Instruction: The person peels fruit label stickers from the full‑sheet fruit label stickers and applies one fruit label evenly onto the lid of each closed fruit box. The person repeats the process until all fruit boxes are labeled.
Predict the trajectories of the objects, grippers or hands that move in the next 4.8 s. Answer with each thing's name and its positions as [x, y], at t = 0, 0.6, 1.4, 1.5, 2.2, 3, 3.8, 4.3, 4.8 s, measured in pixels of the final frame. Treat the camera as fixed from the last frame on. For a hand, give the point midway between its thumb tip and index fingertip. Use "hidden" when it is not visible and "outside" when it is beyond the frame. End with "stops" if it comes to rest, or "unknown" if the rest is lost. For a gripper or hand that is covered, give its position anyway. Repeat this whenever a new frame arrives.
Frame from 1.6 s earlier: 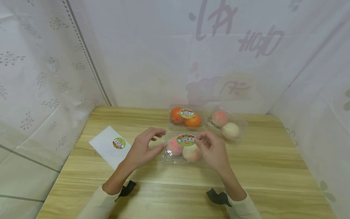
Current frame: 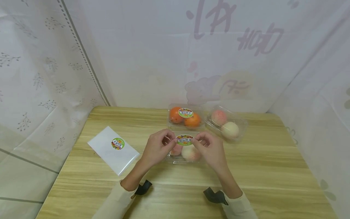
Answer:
right hand: [199, 141] [199, 141] [198, 143] [198, 143] [198, 143] [193, 144] stops

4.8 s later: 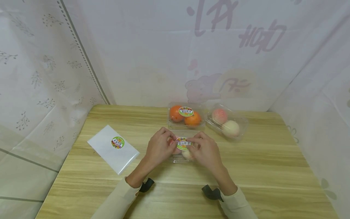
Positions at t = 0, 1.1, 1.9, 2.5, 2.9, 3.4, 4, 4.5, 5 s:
clear plastic box of peaches: [182, 147] [182, 147] [182, 147] [182, 147] [182, 147] [179, 146] [174, 144] [168, 143] [162, 141]
oval fruit label sticker: [184, 143] [183, 144] [183, 143] [183, 143] [183, 144] [180, 143] [174, 141] [167, 139] [160, 138]
left hand: [182, 142] [179, 143] [171, 144] [170, 147] [170, 149] [167, 149] [161, 146] [154, 142] [147, 139]
right hand: [193, 145] [199, 144] [208, 145] [209, 150] [207, 154] [204, 154] [198, 153] [190, 152] [182, 152]

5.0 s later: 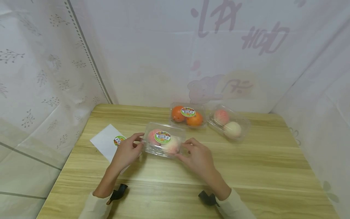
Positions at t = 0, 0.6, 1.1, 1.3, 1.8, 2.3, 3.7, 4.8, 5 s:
clear plastic box of peaches: [164, 141] [156, 138] [150, 136] [149, 135] [147, 133] [146, 128] [146, 120] stops
oval fruit label sticker: [162, 137] [154, 135] [149, 133] [148, 132] [145, 129] [145, 124] [145, 116] stops
left hand: [150, 138] [140, 135] [135, 134] [134, 134] [131, 134] [134, 132] [136, 125] [158, 128] [169, 129]
right hand: [184, 152] [173, 150] [168, 148] [167, 147] [167, 139] [170, 133] [171, 130] [199, 135] [208, 135]

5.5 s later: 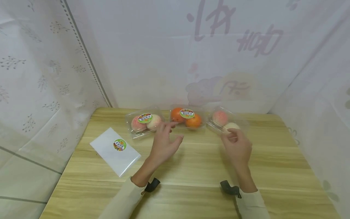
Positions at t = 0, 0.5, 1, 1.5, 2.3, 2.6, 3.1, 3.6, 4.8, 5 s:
clear plastic box of peaches: [226, 124] [226, 124] [227, 124] [228, 127] [228, 138] [227, 142] [224, 149] [217, 153] [189, 147] [186, 146]
left hand: [186, 131] [194, 131] [198, 132] [208, 133] [214, 137] [216, 139] [215, 145] [208, 150] [180, 146] [178, 145]
right hand: [233, 133] [247, 130] [244, 132] [244, 138] [249, 148] [250, 153] [248, 158] [239, 160] [210, 149] [207, 148]

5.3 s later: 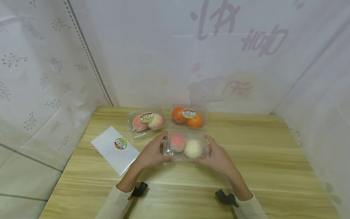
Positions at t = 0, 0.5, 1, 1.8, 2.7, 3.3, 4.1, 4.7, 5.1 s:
white sticker backing sheet: [115, 150] [115, 150] [115, 150] [117, 152] [129, 157] [154, 154] [170, 154] stops
oval fruit label sticker: [121, 144] [121, 144] [121, 144] [119, 145] [132, 145] [160, 145] [181, 152] stops
left hand: [177, 145] [172, 144] [134, 138] [118, 147] [133, 148] [161, 147] [181, 152] stops
right hand: [206, 148] [206, 148] [206, 148] [206, 148] [207, 148] [209, 140] [188, 147] stops

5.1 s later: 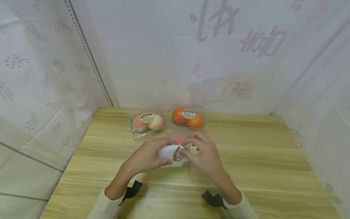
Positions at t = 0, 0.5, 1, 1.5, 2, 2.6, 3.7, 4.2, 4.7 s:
white sticker backing sheet: [170, 155] [169, 157] [167, 159] [161, 157] [153, 163] [137, 162] [119, 151] [116, 149] [116, 149]
oval fruit label sticker: [179, 153] [180, 153] [178, 155] [173, 152] [172, 154] [177, 151] [182, 147] [184, 145] [187, 142]
left hand: [181, 154] [182, 150] [179, 150] [172, 148] [160, 150] [141, 153] [113, 141] [115, 138] [122, 134]
right hand: [187, 150] [188, 149] [188, 150] [188, 151] [189, 152] [191, 152] [197, 149] [200, 146] [202, 145]

